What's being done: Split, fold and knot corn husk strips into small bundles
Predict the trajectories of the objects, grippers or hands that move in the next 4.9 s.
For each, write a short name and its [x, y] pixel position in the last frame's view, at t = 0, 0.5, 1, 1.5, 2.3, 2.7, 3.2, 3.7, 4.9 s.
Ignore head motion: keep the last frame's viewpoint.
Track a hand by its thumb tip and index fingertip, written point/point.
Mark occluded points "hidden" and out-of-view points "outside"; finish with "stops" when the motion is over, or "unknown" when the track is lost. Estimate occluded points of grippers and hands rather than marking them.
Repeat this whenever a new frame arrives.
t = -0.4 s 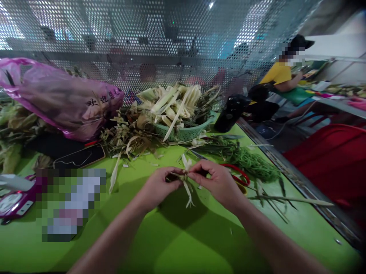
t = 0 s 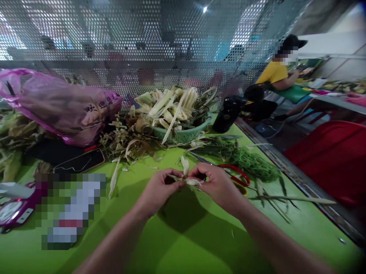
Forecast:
knotted corn husk bundle: [185, 179] [186, 174] [186, 187] [181, 182] [182, 196] stops
long pale corn husk strip: [172, 126] [172, 126] [172, 126] [172, 126] [154, 153] [161, 152] [159, 154] [165, 152] [161, 152]
left hand: [188, 182]/[185, 178] [187, 178]/[185, 178] [181, 192]/[182, 192] [172, 179]/[177, 180] [168, 162]/[168, 164] [175, 168]/[174, 168] [171, 166]/[169, 168] [178, 171]/[174, 170] [175, 170]/[174, 171]
right hand: [190, 179]/[191, 182] [190, 176]/[191, 180] [192, 172]/[196, 177] [169, 152]/[161, 136] [175, 173]/[175, 171] [175, 170]/[178, 175] [174, 177]/[172, 175] [176, 173]/[180, 171] [176, 174]/[177, 176]

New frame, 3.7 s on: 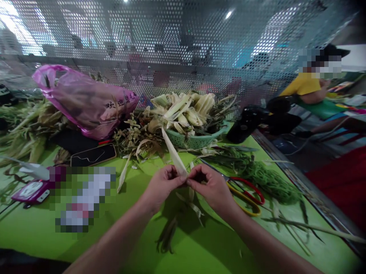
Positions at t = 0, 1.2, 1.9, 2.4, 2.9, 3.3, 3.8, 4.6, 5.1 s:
right hand: [186, 179]/[191, 178] [187, 180]/[187, 182] [186, 181]/[184, 181] [189, 178]/[189, 180] [188, 178]/[186, 178] [190, 179]/[184, 178] [190, 178]/[187, 179] [189, 179]/[187, 177] [190, 177]/[189, 178]

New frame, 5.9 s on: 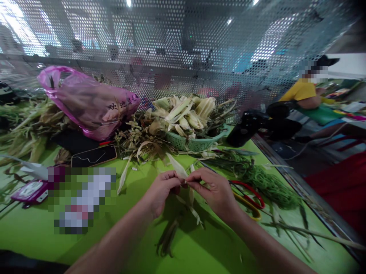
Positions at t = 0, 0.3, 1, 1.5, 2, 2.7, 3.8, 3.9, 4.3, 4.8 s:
long pale corn husk strip: [179, 168] [175, 162] [175, 165] [175, 165] [176, 165] [174, 169] [175, 171] [178, 168] [183, 166] [181, 167]

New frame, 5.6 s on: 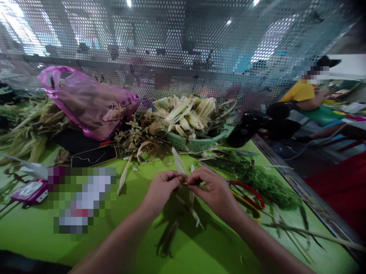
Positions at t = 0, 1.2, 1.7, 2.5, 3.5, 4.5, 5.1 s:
long pale corn husk strip: [180, 165] [181, 166] [181, 166] [183, 167] [187, 170] stops

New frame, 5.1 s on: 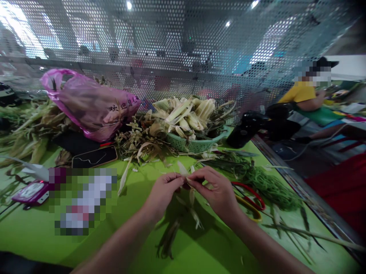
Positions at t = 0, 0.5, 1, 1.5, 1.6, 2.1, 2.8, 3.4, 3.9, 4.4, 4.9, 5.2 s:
red and yellow handled scissors: [236, 190] [236, 190] [236, 190] [236, 190] [236, 190] [230, 189] [225, 210] [205, 208] [216, 203] [238, 216] [236, 217] [238, 220]
long pale corn husk strip: [184, 172] [188, 172] [190, 179] [188, 177] [188, 177] [184, 170] [182, 166] [180, 171] [182, 175] [188, 182] stops
left hand: [187, 178]/[190, 184] [192, 180]/[190, 181] [190, 178]/[189, 181] [190, 178]/[188, 181] [190, 179]/[188, 181] [181, 173]/[181, 177] [178, 170]/[179, 173] [183, 171]/[180, 176] [183, 175]/[182, 177] [185, 182]/[191, 181] [186, 184]/[192, 185] [186, 183]/[191, 186]
right hand: [191, 180]/[190, 180] [193, 177]/[194, 179] [192, 178]/[193, 180] [190, 179]/[193, 181] [190, 178]/[192, 180] [239, 196]/[230, 185] [219, 222]/[211, 189] [200, 213]/[194, 189] [209, 208]/[203, 189] [243, 230]/[221, 199] [243, 232]/[217, 200] [251, 239]/[220, 202]

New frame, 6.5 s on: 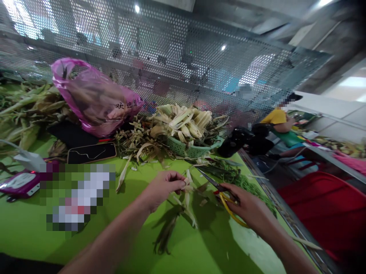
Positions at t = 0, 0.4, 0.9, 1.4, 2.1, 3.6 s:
red and yellow handled scissors: [223, 193] [247, 197] stops
knotted corn husk bundle: [185, 208] [185, 208] [185, 208] [187, 202] [195, 192] [197, 188]
long pale corn husk strip: [187, 184] [188, 180] [190, 179] [204, 178] [193, 185] hidden
left hand: [188, 184]/[188, 184] [188, 179]/[188, 176] [186, 183]/[186, 175] [183, 212]/[185, 206] [194, 197]/[195, 190] [203, 194]/[194, 194]
right hand: [224, 199]/[218, 186] [196, 185]/[192, 183] [194, 177]/[193, 178] [207, 177]/[205, 176] [199, 186]/[199, 189] [201, 193]/[200, 194]

